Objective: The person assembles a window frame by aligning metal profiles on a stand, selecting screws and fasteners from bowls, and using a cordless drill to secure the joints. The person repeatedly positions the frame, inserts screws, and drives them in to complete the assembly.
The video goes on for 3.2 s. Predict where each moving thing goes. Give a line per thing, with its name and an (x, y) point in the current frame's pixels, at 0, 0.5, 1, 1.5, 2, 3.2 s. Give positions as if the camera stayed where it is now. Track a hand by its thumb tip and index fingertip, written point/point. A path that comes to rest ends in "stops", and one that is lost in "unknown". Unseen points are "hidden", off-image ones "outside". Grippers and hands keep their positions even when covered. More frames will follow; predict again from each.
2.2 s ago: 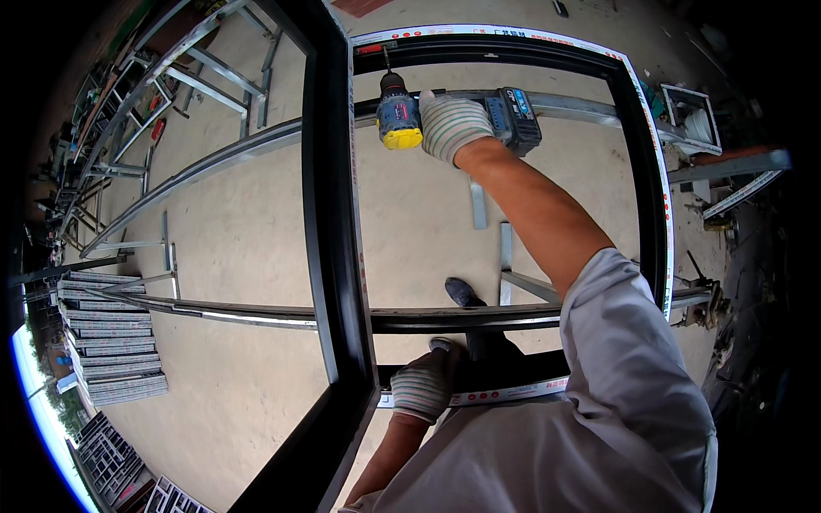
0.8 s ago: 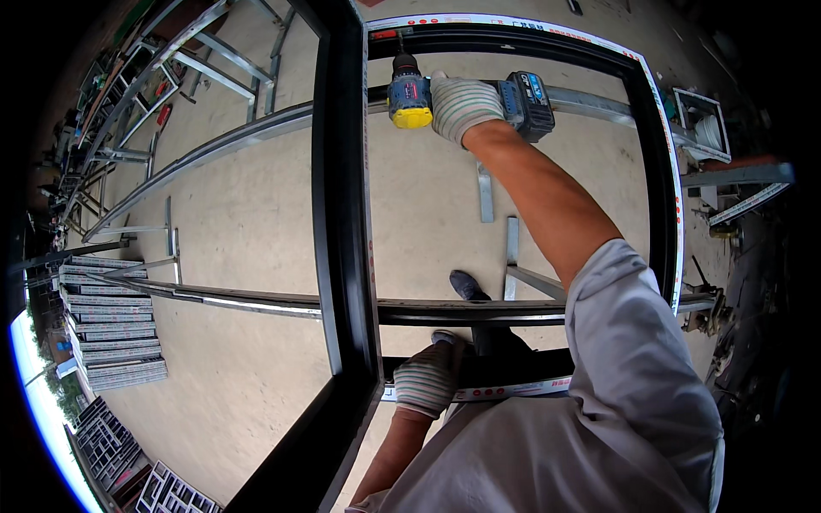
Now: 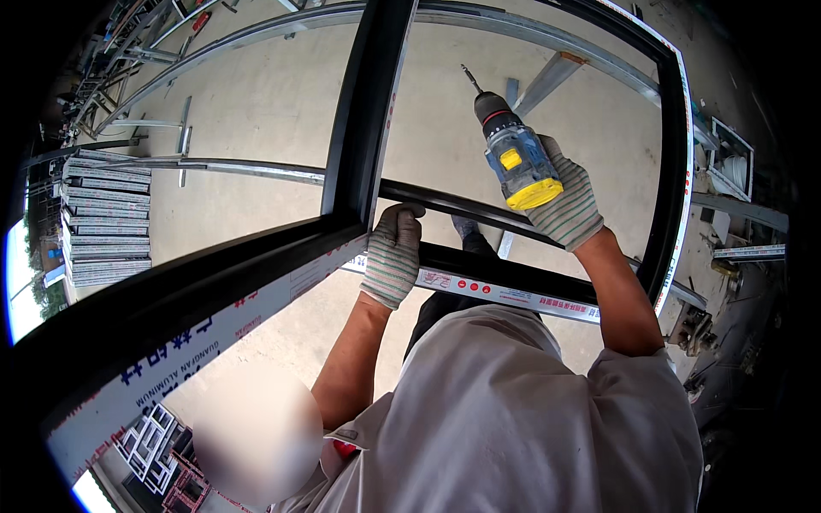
blue and yellow cordless drill: (516, 159) (547, 303) (526, 357) (518, 374) (518, 387) (570, 365)
left hand: (413, 215)/(423, 217) (383, 297)/(399, 296) (325, 321)/(357, 332) (323, 341)/(359, 362) (339, 358)/(360, 383) (417, 352)/(438, 359)
right hand: (549, 137)/(519, 140) (552, 291)/(539, 272) (505, 379)/(502, 332) (505, 375)/(492, 352) (509, 403)/(491, 364) (571, 340)/(560, 317)

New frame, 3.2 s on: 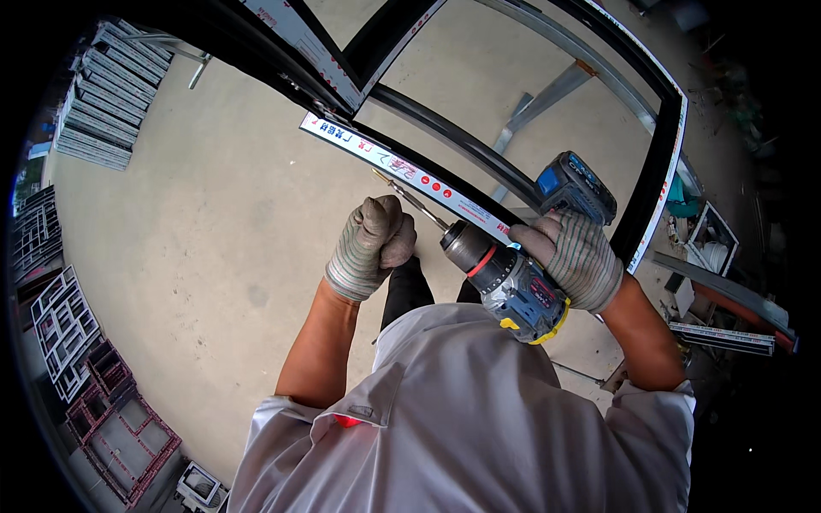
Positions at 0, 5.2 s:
blue and yellow cordless drill: (520, 292) (389, 167)
left hand: (361, 193)/(377, 233) (260, 65)/(274, 75)
right hand: (525, 266)/(518, 227) (430, 136)/(427, 128)

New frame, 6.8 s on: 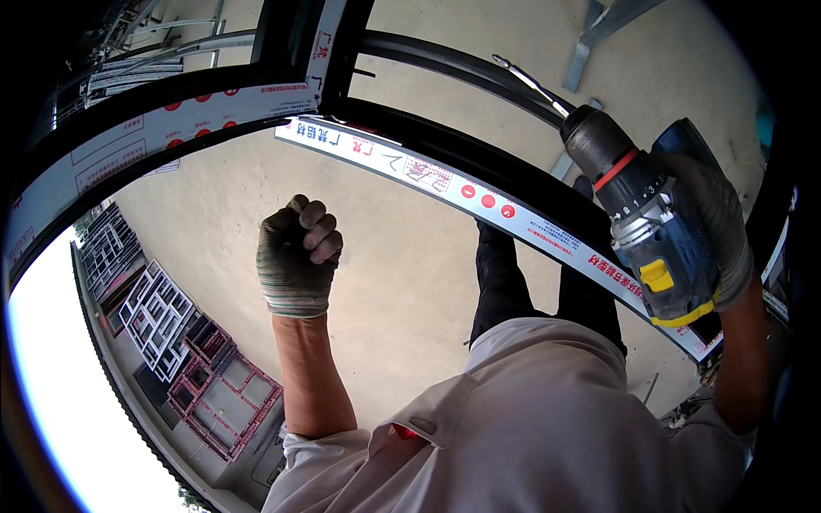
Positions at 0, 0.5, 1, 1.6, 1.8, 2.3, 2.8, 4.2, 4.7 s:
blue and yellow cordless drill: (657, 244) (664, 367) (641, 422) (632, 410) (625, 401) (625, 393) (622, 378) (637, 373) (644, 366)
small brass screw: hidden hidden (424, 259) (435, 264) hidden hidden hidden (441, 221) (431, 172)
left hand: (290, 212)/(298, 206) (364, 239)/(397, 219) (378, 210)/(437, 202) (391, 210)/(457, 203) (397, 209)/(460, 204) (426, 211)/(463, 207) (431, 195)/(474, 210) (398, 205)/(448, 200) (429, 199)/(459, 221)
right hand: (640, 250)/(649, 165) (650, 355)/(673, 282) (633, 392)/(644, 340) (621, 393)/(637, 332) (619, 388)/(630, 324) (617, 379)/(630, 309) (635, 353)/(631, 298) (641, 328)/(640, 277) (638, 326)/(641, 265)

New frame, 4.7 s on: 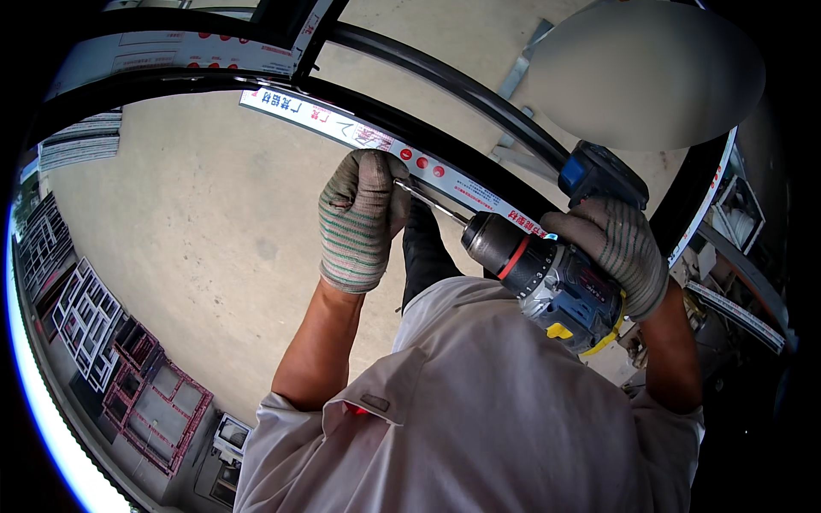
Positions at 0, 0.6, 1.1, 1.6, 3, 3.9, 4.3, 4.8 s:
blue and yellow cordless drill: (568, 295) (641, 208) (573, 32) (476, 7) (443, 15) (446, 18) stops
small brass screw: (381, 138) (374, 97) (352, 112) (345, 119) (339, 137) stops
left hand: (377, 152)/(398, 174) (364, 150)/(401, 168) (405, 137)/(398, 152) (401, 153)/(400, 160) (409, 152)/(402, 151) (408, 166)/(407, 154) (409, 175)/(401, 158) (411, 167)/(403, 161)
right hand: (557, 265)/(552, 209) (601, 217)/(604, 149) (562, 93)/(565, 94) (500, 19)/(485, 30) (496, 26)/(474, 27) (490, 32)/(469, 27) (493, 27)/(470, 21) (495, 27)/(471, 18)

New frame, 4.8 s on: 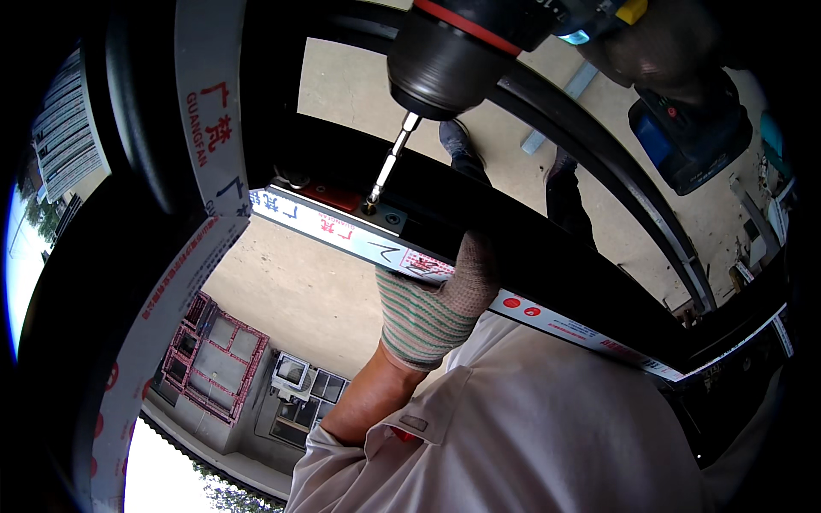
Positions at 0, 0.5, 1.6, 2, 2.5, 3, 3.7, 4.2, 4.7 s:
blue and yellow cordless drill: (577, 18) (552, 23) hidden (705, 463) (583, 449) (622, 421) (535, 481) (535, 455) (488, 377)
left hand: (487, 249)/(473, 231) (481, 249)/(470, 223) (377, 259)/(413, 274) (334, 307)/(346, 292) (339, 367)/(354, 360) (425, 366)/(446, 344) (396, 337)/(411, 328) (384, 324)/(395, 314) (436, 271)/(434, 259)
right hand: (716, 117)/(645, 32) (673, 119)/(606, 33) unknown

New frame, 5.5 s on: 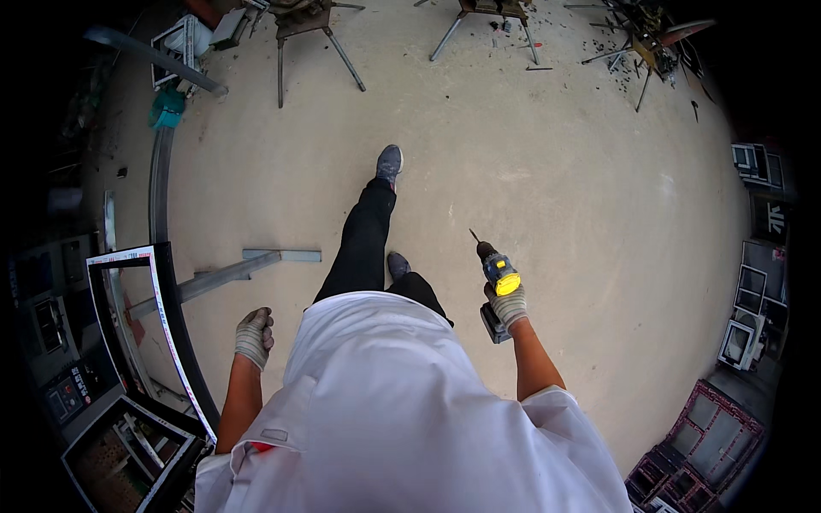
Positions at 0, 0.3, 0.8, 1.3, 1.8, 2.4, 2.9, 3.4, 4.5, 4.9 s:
blue and yellow cordless drill: (500, 272) (501, 316) (490, 247) (372, 296) (292, 376) (256, 426) (248, 447) (245, 460) (254, 467) (255, 467)
small brass screw: hidden hidden hidden (234, 325) (224, 416) (211, 440) (204, 453) stops
left hand: (264, 309)/(268, 311) (280, 230)/(285, 234) (268, 209)/(283, 220) (221, 330)/(244, 331) (213, 417)/(229, 411) (227, 467)/(232, 464) (208, 475)/(218, 465) (176, 475)/(181, 467) (170, 467)/(166, 454) (170, 468)/(166, 456)
right hand: (487, 283)/(495, 274) (488, 327)/(495, 323) (475, 265)/(479, 250) (361, 314)/(348, 315) (301, 392)/(280, 388) (274, 438)/(259, 440) (252, 452)/(245, 454) (242, 463)/(236, 458) (251, 462)/(237, 454) (249, 458)/(235, 452)

